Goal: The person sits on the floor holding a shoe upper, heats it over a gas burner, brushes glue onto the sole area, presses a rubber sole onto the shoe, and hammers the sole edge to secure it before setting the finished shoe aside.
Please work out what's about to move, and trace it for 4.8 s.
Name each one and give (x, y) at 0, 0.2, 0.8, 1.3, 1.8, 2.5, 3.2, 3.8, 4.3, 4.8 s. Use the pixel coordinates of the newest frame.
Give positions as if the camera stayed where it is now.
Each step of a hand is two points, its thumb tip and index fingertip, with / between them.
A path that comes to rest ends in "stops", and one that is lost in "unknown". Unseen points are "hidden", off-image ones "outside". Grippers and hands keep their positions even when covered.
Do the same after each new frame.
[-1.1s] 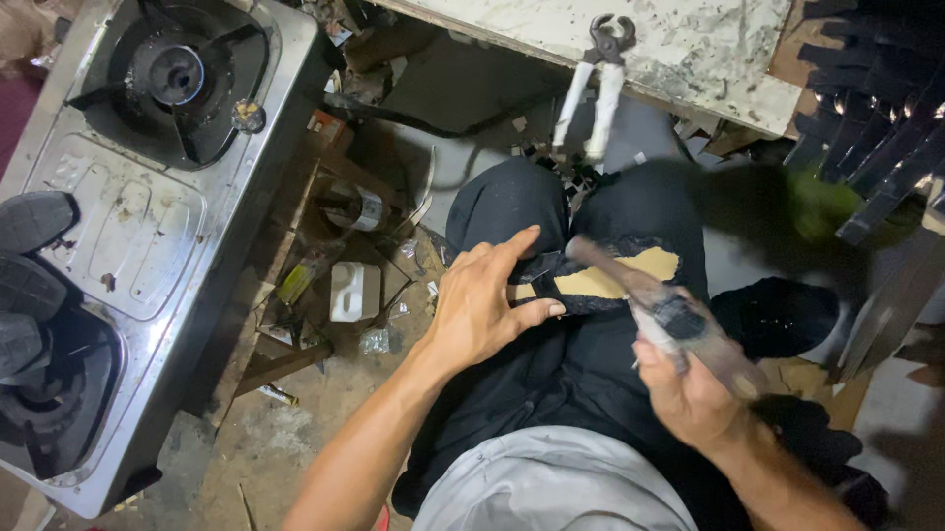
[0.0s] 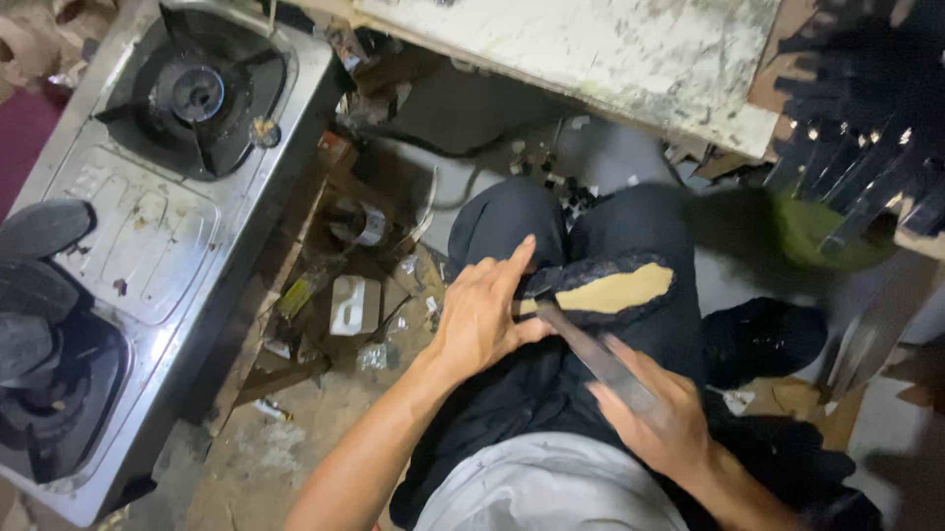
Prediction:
black shoe on a wooden last: (595, 289) (592, 311) (567, 336) hidden hidden (520, 331) (520, 360) hidden hidden hidden
hammer with white-wrapped handle: (620, 376) (679, 312) (690, 52) (696, 85) stops
pincers with white-wrapped handles: (591, 110) (591, 110) (591, 110) (523, 193) (532, 150) (555, 37) (560, 10) stops
left hand: (554, 334)/(531, 244) (555, 356)/(544, 296) (533, 385)/(549, 321) (499, 384)/(483, 349) (496, 368)/(490, 343) (488, 387)/(474, 326) (484, 382)/(475, 351) (488, 366)/(481, 354) (485, 346)/(481, 339) (490, 370)/(490, 365)
right hand: (612, 412)/(623, 380) (659, 327)/(687, 280) (647, 126)/(653, 97) (528, 227)/(520, 215) (507, 206)/(506, 183) (565, 102)/(589, 68) (497, 234)/(493, 235) (494, 232)/(493, 230) (478, 235)/(468, 228) (474, 239)/(475, 237)

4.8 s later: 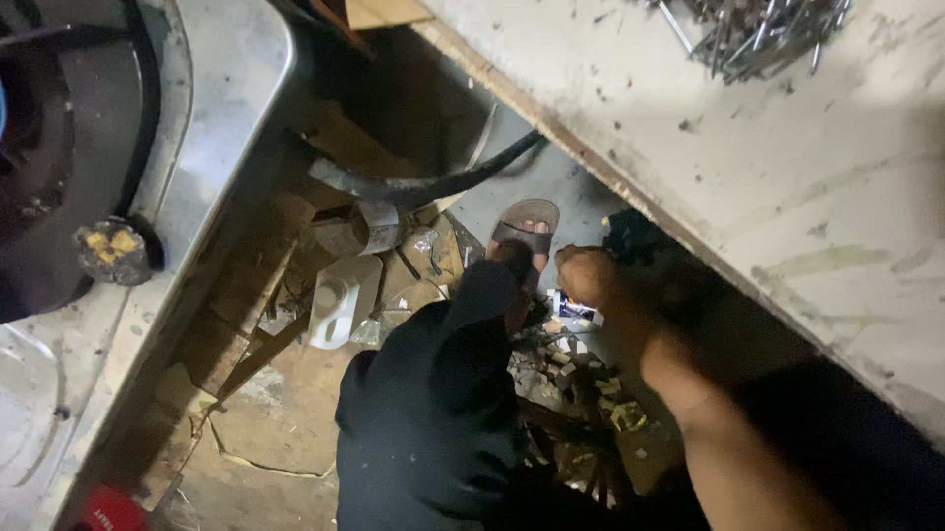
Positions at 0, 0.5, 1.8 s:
left hand: (504, 463)/(506, 457) outside/(522, 526) outside
right hand: (534, 262)/(535, 257) (568, 344)/(572, 339) outside

